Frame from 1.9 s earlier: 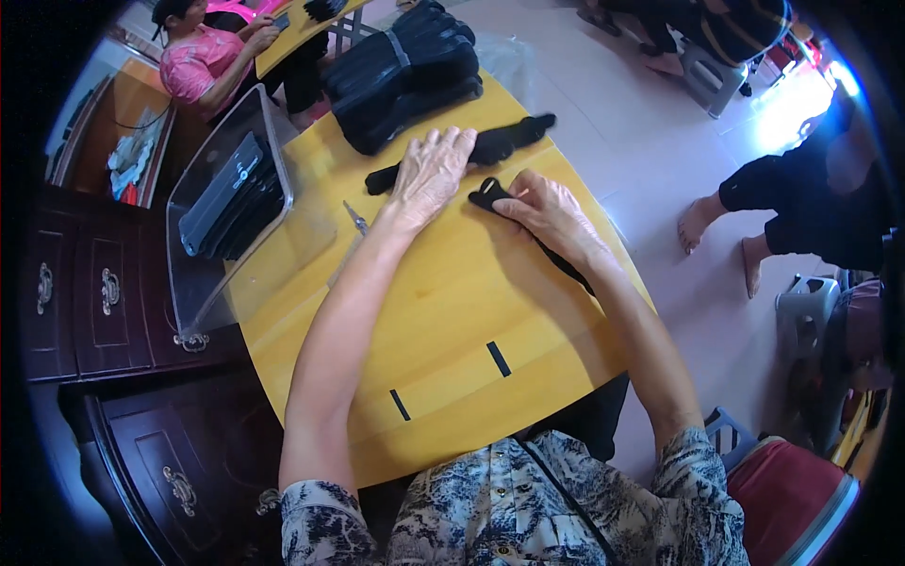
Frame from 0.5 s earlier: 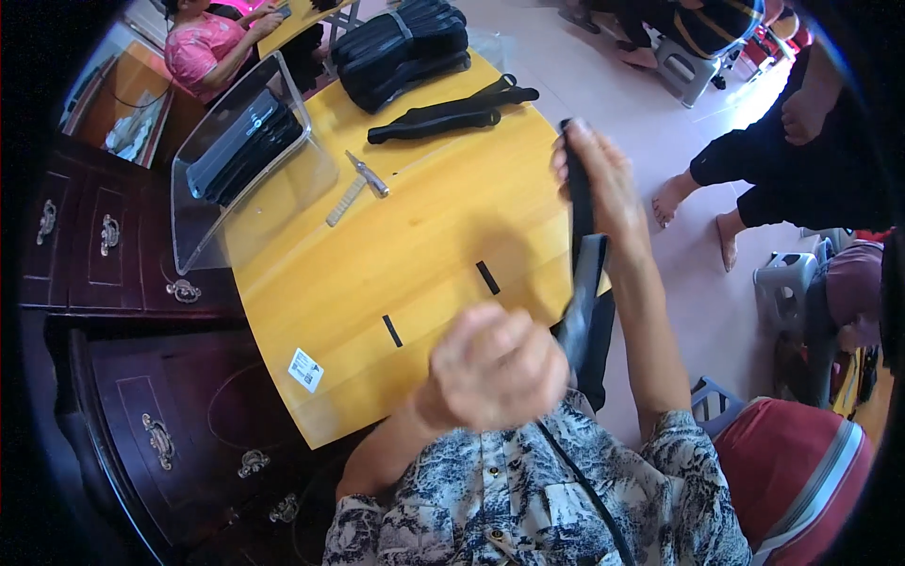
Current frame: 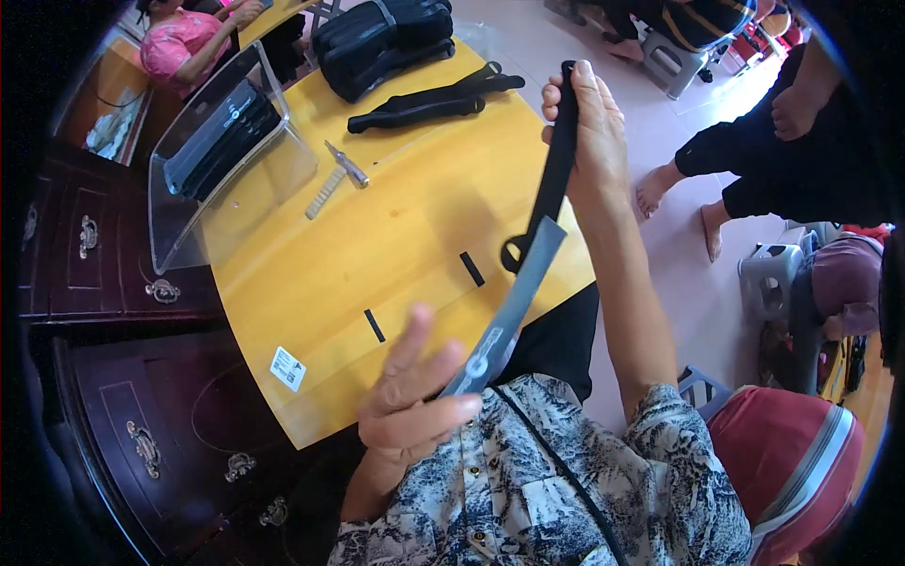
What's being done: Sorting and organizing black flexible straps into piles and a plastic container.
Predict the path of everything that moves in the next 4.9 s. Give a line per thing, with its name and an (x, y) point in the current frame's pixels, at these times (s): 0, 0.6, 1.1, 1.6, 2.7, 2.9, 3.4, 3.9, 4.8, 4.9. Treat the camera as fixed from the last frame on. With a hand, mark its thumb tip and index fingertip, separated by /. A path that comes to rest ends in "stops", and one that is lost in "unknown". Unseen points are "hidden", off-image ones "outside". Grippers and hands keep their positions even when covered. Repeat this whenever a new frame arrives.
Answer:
black hook-and-loop strap, twisted: (506, 323) (270, 296) (293, 272) (273, 291) stops
black hook-and-loop strap with logo: (556, 173) (571, 169) (532, 228) (382, 294) (241, 325) (239, 286) (268, 280) (289, 290) (300, 289) (295, 294)
black hook-and-loop strap with logo: (556, 173) (571, 169) (532, 228) (382, 294) (241, 325) (239, 286) (268, 280) (289, 290) (300, 289) (295, 294)
left hand: (481, 407)/(471, 395) (223, 313)/(224, 297) (250, 284)/(250, 286) (263, 281)/(257, 270) (315, 335)/(320, 278) (289, 311)/(307, 274) (313, 301)/(331, 282) (332, 309)/(348, 296) (354, 319)/(362, 311) (356, 320)/(362, 310)
right hand: (580, 65)/(560, 78) (551, 78)/(534, 95) (490, 131)/(482, 164) (360, 204)/(347, 224) (366, 290)/(370, 298) (365, 327)/(375, 301) (382, 330)/(366, 311) (392, 336)/(378, 322) (400, 346)/(394, 332) (403, 346)/(397, 333)

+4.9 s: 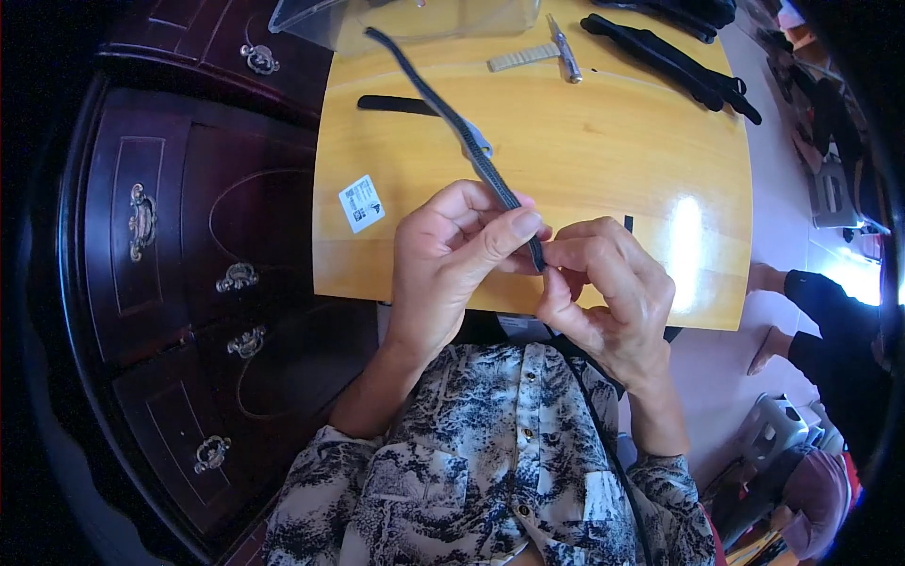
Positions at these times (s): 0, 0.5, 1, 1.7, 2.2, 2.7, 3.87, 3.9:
black hook-and-loop strap with logo: (461, 133) (453, 137) (396, 173) (423, 136) (445, 142) (453, 140) (428, 175) (430, 178)
black hook-and-loop strap with logo: (461, 133) (453, 137) (396, 173) (423, 136) (445, 142) (453, 140) (428, 175) (430, 178)
left hand: (524, 212)/(527, 204) (522, 221)/(519, 210) (475, 221)/(475, 197) (473, 237)/(482, 216) (492, 242)/(491, 229) (501, 243)/(501, 225) (480, 268)/(478, 242) (480, 269)/(478, 245)
right hand: (546, 273)/(558, 258) (547, 269)/(550, 261) (506, 287)/(521, 272) (515, 271)/(515, 251) (527, 268)/(524, 255) (527, 264)/(531, 251) (501, 277)/(505, 265) (500, 278)/(506, 267)

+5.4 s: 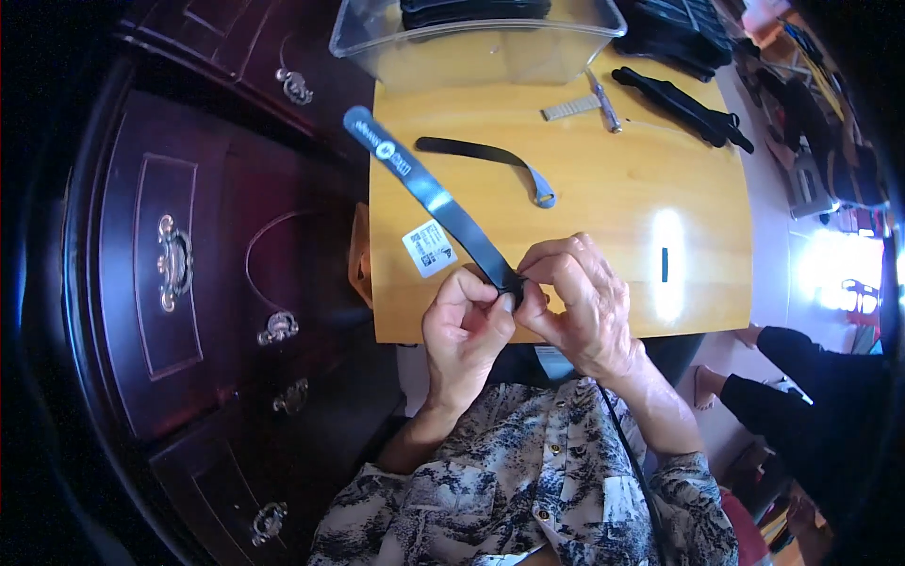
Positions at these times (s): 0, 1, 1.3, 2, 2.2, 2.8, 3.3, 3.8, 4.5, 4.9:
black hook-and-loop strap with logo: (437, 200) (511, 225) (541, 267) (642, 262) (663, 257) (632, 293) (587, 259) (639, 196) (657, 163) (657, 163)
black hook-and-loop strap with logo: (437, 200) (513, 222) (543, 262) (665, 258) (688, 203) (715, 143) (746, 179) (770, 235) (725, 332) (664, 337)
left hand: (511, 301)/(489, 299) (575, 324)/(575, 303) (588, 348)/(592, 337) (649, 320)/(636, 340) (646, 329)/(622, 356) (589, 368)/(574, 388) (553, 357)/(549, 371) (610, 235)/(603, 249) (686, 303)/(692, 260) (656, 325)/(659, 306)
right hand: (535, 283)/(536, 274) (584, 336)/(561, 298) (600, 328)/(583, 308) (692, 230)/(669, 227) (724, 157)/(701, 159) (755, 124)/(746, 124) (790, 187)/(775, 175) (824, 250)/(810, 230) (752, 308)/(745, 299) (699, 324)/(705, 278)

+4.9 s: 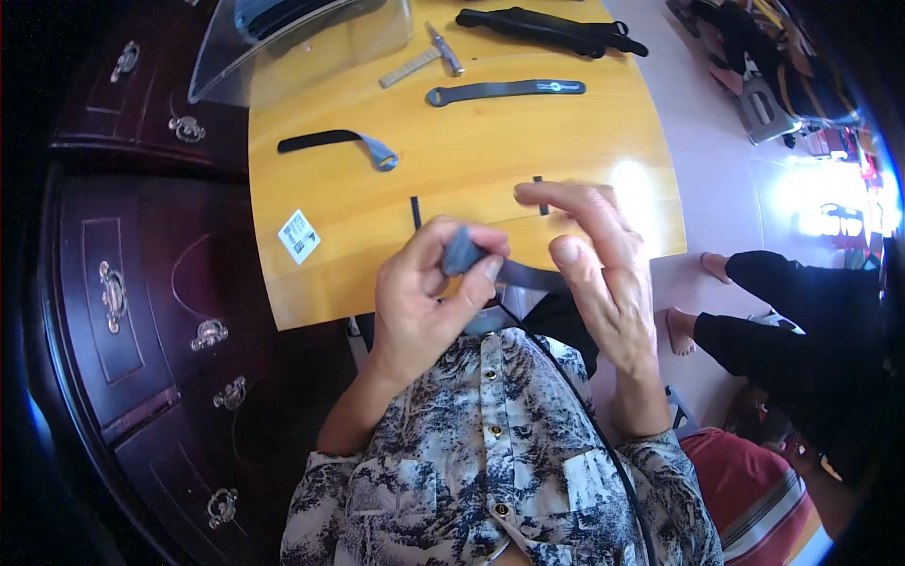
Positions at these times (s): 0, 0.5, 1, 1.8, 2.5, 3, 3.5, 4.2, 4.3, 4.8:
black hook-and-loop strap with logo: (512, 273) (474, 254) (478, 219) (487, 195) (481, 200) (484, 198) stops
left hand: (495, 261)/(495, 238) (423, 250)/(426, 235) (409, 228)/(416, 218) (414, 209)/(409, 209) (409, 212)/(400, 214) (408, 212)/(398, 214) (408, 212)/(399, 216) (411, 208)/(402, 200) (415, 211)/(407, 202) (405, 207)/(401, 210)
right hand: (533, 246)/(543, 189) (517, 269)/(531, 266) (572, 208)/(566, 219) (577, 178)/(578, 193) (569, 181)/(573, 195) (569, 182)/(573, 198) (568, 183)/(575, 198) (566, 182)/(582, 187) stops

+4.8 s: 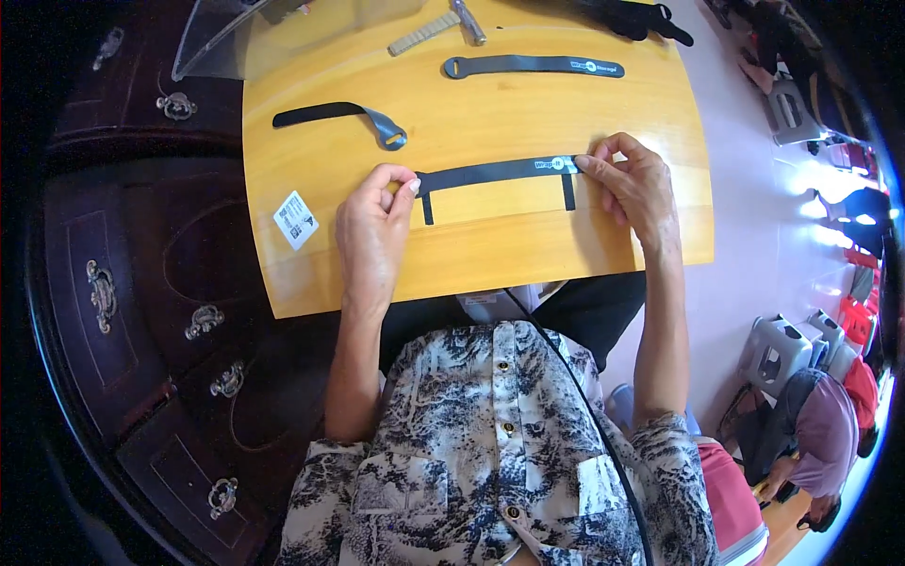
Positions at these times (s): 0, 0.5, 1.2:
left hand: (412, 185)/(407, 188) (476, 224)/(469, 162) (477, 220)/(472, 170)
right hand: (585, 159)/(598, 170) (481, 224)/(486, 162) unknown

